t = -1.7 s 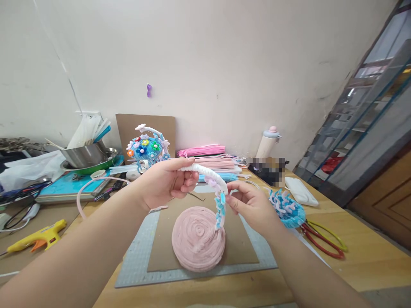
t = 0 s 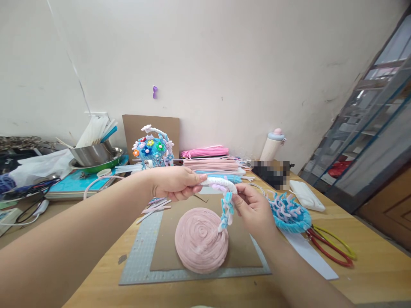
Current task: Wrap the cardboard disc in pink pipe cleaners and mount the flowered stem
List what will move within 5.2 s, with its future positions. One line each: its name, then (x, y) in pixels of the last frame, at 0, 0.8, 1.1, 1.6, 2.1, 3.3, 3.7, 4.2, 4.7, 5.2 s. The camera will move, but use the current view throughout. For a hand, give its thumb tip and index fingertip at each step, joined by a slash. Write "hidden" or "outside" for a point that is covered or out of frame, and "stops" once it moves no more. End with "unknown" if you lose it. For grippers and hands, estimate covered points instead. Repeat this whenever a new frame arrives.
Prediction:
pink pipe-cleaner disc with curved flowered stem: (204, 231) (203, 231) (203, 230) (206, 226) (209, 222) (198, 214) (198, 214) (198, 216) (197, 216) (195, 216)
left hand: (216, 174)/(196, 191) (194, 141)/(198, 159) (199, 221)/(197, 201) (189, 232)/(181, 218) (205, 266)/(197, 248) (205, 161)/(213, 157) (211, 164)/(220, 164) (214, 166)/(223, 163) (214, 169)/(222, 166) (211, 166)/(220, 164)
right hand: (230, 192)/(228, 195) (227, 190)/(228, 193) (244, 201)/(244, 194) (233, 220)/(230, 212) (228, 189)/(223, 191) (212, 169)/(206, 174) (215, 190)/(207, 186) (224, 172)/(223, 184) (219, 177)/(214, 178) (209, 179)/(210, 186)

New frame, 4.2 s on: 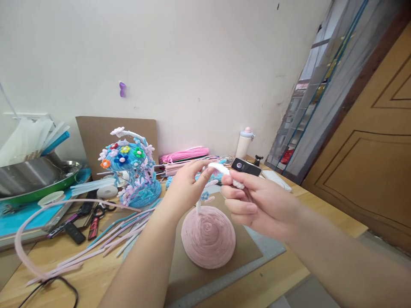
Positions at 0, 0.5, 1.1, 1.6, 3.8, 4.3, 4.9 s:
left hand: (214, 168)/(220, 163) (214, 170)/(220, 166) (210, 168)/(217, 165) (206, 168)/(213, 164) (213, 180)/(204, 187) (211, 173)/(206, 182) (214, 176)/(209, 179)
right hand: (227, 172)/(233, 184) (228, 177)/(224, 180) (219, 182)/(218, 189) (222, 172)/(215, 177) (208, 196)/(205, 206) (212, 201)/(209, 215) (232, 185)/(222, 200)

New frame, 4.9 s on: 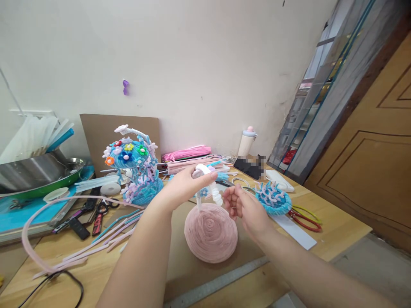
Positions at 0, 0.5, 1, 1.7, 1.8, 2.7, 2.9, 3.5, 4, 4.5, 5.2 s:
pink pipe-cleaner disc with curved flowered stem: (210, 223) (214, 222) (214, 221) (213, 222) (213, 223) (207, 226) (206, 227) (201, 218) stops
blue pipe-cleaner jellyfish dome: (274, 198) (274, 198) (274, 198) (274, 198) (274, 198) (274, 199) (269, 200) (229, 237) (233, 236) (229, 228) (224, 198)
left hand: (218, 173)/(212, 177) (224, 182)/(212, 175) (206, 159)/(205, 158) (199, 214)/(199, 204) (203, 215)/(205, 208) (195, 218)/(194, 213) (192, 219)/(192, 215) (220, 246)/(211, 234) (225, 239)/(223, 225) (212, 226)/(219, 229) (166, 215)/(163, 205)
right hand: (235, 183)/(225, 198) (228, 192)/(224, 200) (205, 221)/(200, 205) (220, 211)/(211, 200) (258, 190)/(249, 187) (282, 212)/(279, 212) (277, 219)/(273, 211) (245, 212)/(225, 219) (247, 224)/(235, 211) (262, 291)/(243, 196) (233, 228)/(231, 164)

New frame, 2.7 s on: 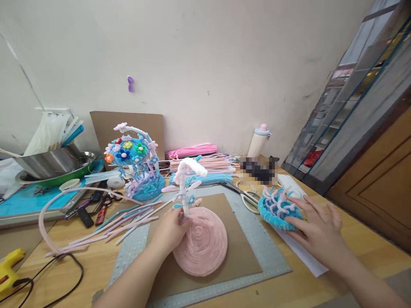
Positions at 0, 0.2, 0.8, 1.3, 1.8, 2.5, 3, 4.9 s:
pink pipe-cleaner disc with curved flowered stem: (199, 231) (198, 232) (181, 230) (181, 230) (181, 230) (181, 230) (195, 265) (168, 235)
blue pipe-cleaner jellyfish dome: (280, 210) (271, 212) (214, 251) (220, 250) (214, 242) (206, 211) (205, 213) (202, 222)
left hand: (189, 221)/(190, 215) (186, 221)/(187, 216) (200, 262)/(197, 243) (206, 255)/(210, 236) (195, 238)/(202, 243) (141, 225)/(140, 213) (179, 171)/(208, 168) (162, 185)/(189, 171)
right hand: (287, 226)/(284, 225) (278, 236)/(275, 225) (236, 226)/(213, 230) (237, 240)/(228, 221) outside/(235, 208) (210, 250)/(219, 174) (225, 259)/(217, 167) (234, 250)/(211, 189)

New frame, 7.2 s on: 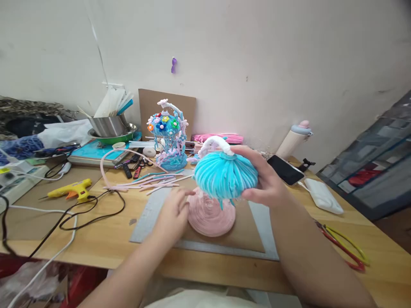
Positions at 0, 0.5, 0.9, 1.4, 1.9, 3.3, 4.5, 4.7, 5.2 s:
pink pipe-cleaner disc with curved flowered stem: (211, 210) (218, 205) (218, 202) (205, 201) (205, 202) (206, 188) (199, 187) (199, 185) (194, 179)
blue pipe-cleaner jellyfish dome: (226, 175) (253, 175) (252, 174) (262, 185) (248, 180) (246, 172) stops
left hand: (188, 202)/(197, 195) (228, 229)/(226, 217) (227, 235)/(228, 220) (196, 229)/(211, 219) (196, 229)/(209, 219) (200, 133)/(207, 124) (197, 141)/(207, 137) (198, 140)/(207, 135) (202, 136)/(218, 129)
right hand: (241, 196)/(233, 151) (270, 187)/(248, 148) (280, 186)/(255, 142) (283, 177)/(257, 171) (250, 176)/(256, 168) (211, 137)/(213, 129) (207, 143)/(205, 140) (209, 141)/(211, 134) (218, 124)/(205, 147)

